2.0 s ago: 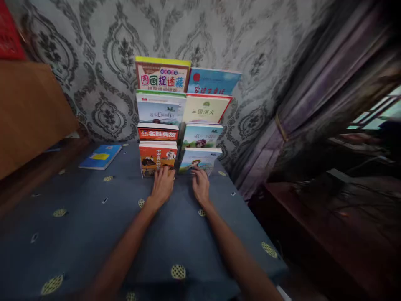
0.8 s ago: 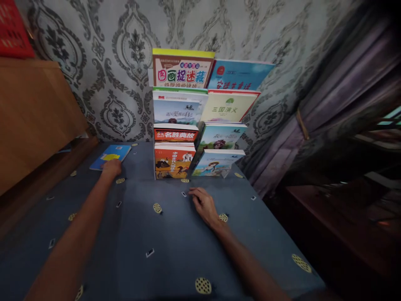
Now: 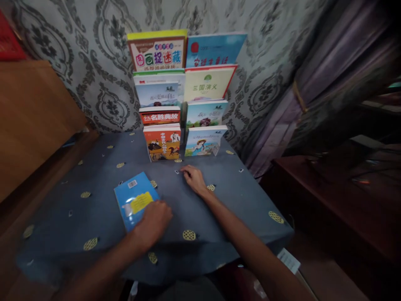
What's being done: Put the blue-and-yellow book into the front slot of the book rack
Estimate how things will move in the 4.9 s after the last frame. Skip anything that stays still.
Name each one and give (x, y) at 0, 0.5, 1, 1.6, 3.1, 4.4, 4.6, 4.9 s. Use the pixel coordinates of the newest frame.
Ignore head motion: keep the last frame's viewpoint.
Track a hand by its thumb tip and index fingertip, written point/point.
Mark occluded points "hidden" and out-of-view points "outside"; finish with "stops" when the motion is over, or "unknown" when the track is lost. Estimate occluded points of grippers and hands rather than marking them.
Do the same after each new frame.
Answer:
blue-and-yellow paperback book: (137, 200) (146, 208) (146, 208) (158, 217) (175, 188) (174, 188) (172, 186) (171, 185)
left hand: (166, 213)/(162, 217) (156, 192)/(157, 181) (135, 185)/(139, 178) (136, 207)/(136, 200) (157, 182)/(157, 175) (162, 184)/(161, 175) (182, 191)/(180, 179) (189, 203)/(189, 182)
right hand: (185, 173)/(178, 172) (182, 177)/(175, 177) (148, 241)/(144, 223) (175, 245)/(156, 241) (178, 188)/(171, 181) (179, 204)/(187, 178) (181, 203)/(187, 178) (183, 202)/(187, 178)

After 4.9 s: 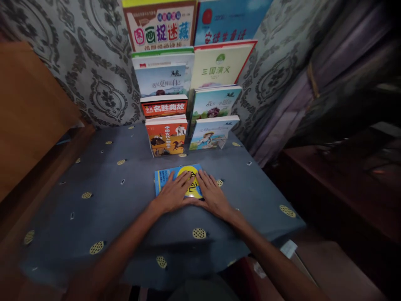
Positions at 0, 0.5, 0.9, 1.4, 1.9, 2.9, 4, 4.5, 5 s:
blue-and-yellow paperback book: (179, 183) (180, 183) (180, 185) (182, 192) stops
left hand: (198, 201)/(196, 178) (174, 206)/(178, 181) (166, 187)/(166, 169) (163, 196)/(160, 202) (167, 179)/(173, 171) (168, 178)/(171, 174) (195, 207)/(201, 197) (174, 186)/(172, 175) (174, 186)/(171, 175)
right hand: (190, 199)/(194, 174) (189, 201)/(194, 173) (189, 200)/(194, 174) (199, 184)/(195, 174) (170, 185)/(172, 171) (192, 173)/(187, 163) (193, 177)/(190, 166) (187, 172)/(184, 163) (192, 185)/(189, 174)

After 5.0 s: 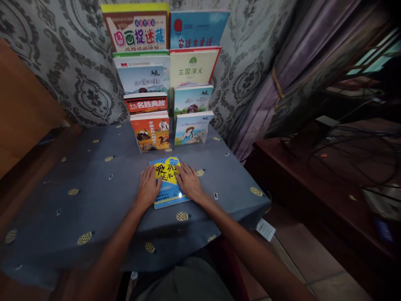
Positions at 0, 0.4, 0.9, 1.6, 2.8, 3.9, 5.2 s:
blue-and-yellow paperback book: (169, 181) (169, 182) (170, 180) (170, 179) (168, 176) (174, 179) (177, 181)
left hand: (160, 177)/(157, 167) (160, 177)/(157, 168) (160, 177)/(158, 167) (177, 184)/(176, 172) (148, 159)/(155, 163) (171, 172)/(159, 165) (179, 165)/(176, 161)
right hand: (177, 175)/(174, 166) (180, 180)/(180, 167) (184, 174)/(184, 165) (185, 175)/(183, 167) (175, 160)/(173, 161) (177, 168)/(175, 155) (181, 159)/(176, 152)

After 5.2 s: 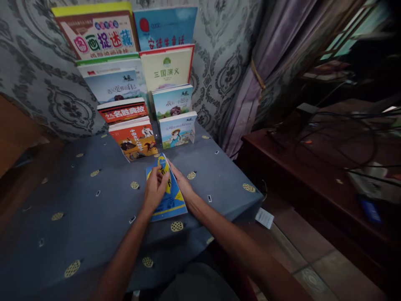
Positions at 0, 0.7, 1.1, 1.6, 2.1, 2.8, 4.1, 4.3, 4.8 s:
blue-and-yellow paperback book: (167, 189) (158, 194) (162, 192) (159, 193) (159, 186) (162, 183) (163, 169) (171, 159) (180, 139)
left hand: (167, 173)/(164, 167) (159, 177)/(151, 167) (162, 176)/(160, 171) (142, 173)/(143, 173) (141, 182)/(143, 184) (153, 194)/(149, 196) (151, 177)/(149, 177) (158, 165)/(156, 161) (168, 146)/(164, 140)
right hand: (169, 166)/(163, 158) (163, 161)/(151, 159) (163, 166)/(161, 156) (165, 165)/(162, 161) (181, 159)/(168, 169) (175, 189)/(173, 190) (179, 173)/(176, 172) (183, 162)/(181, 160) (188, 141)/(188, 135)

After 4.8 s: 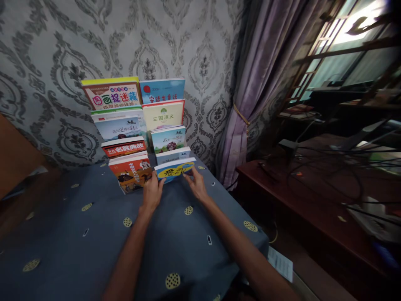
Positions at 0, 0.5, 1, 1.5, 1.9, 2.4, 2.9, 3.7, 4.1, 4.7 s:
blue-and-yellow paperback book: (175, 171) (174, 161) stops
left hand: (164, 178)/(160, 172) (162, 165)/(157, 159) (163, 166)/(160, 162) (165, 166)/(157, 154) (156, 164)/(164, 149) (163, 170)/(166, 159) (167, 179)/(159, 166) (167, 175)/(158, 163) (166, 175)/(158, 163) (165, 173)/(159, 159)
right hand: (183, 174)/(183, 168) (182, 159)/(181, 153) (182, 161)/(182, 155) (182, 162)/(182, 158) (183, 164)/(181, 157) (185, 167)/(183, 161) stops

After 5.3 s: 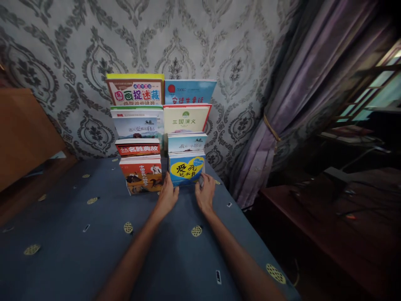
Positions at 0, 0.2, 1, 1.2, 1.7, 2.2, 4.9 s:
left hand: (177, 187)/(169, 170) (177, 188)/(170, 170) (178, 183)/(168, 167) (178, 181)/(168, 165) (177, 177)/(169, 160) (179, 177)/(169, 160) unknown
right hand: (199, 182)/(199, 173) (199, 183)/(198, 175) (198, 182)/(198, 173) (195, 184)/(194, 172) (194, 185)/(195, 173) (193, 184)/(196, 173) (203, 160)/(200, 155)

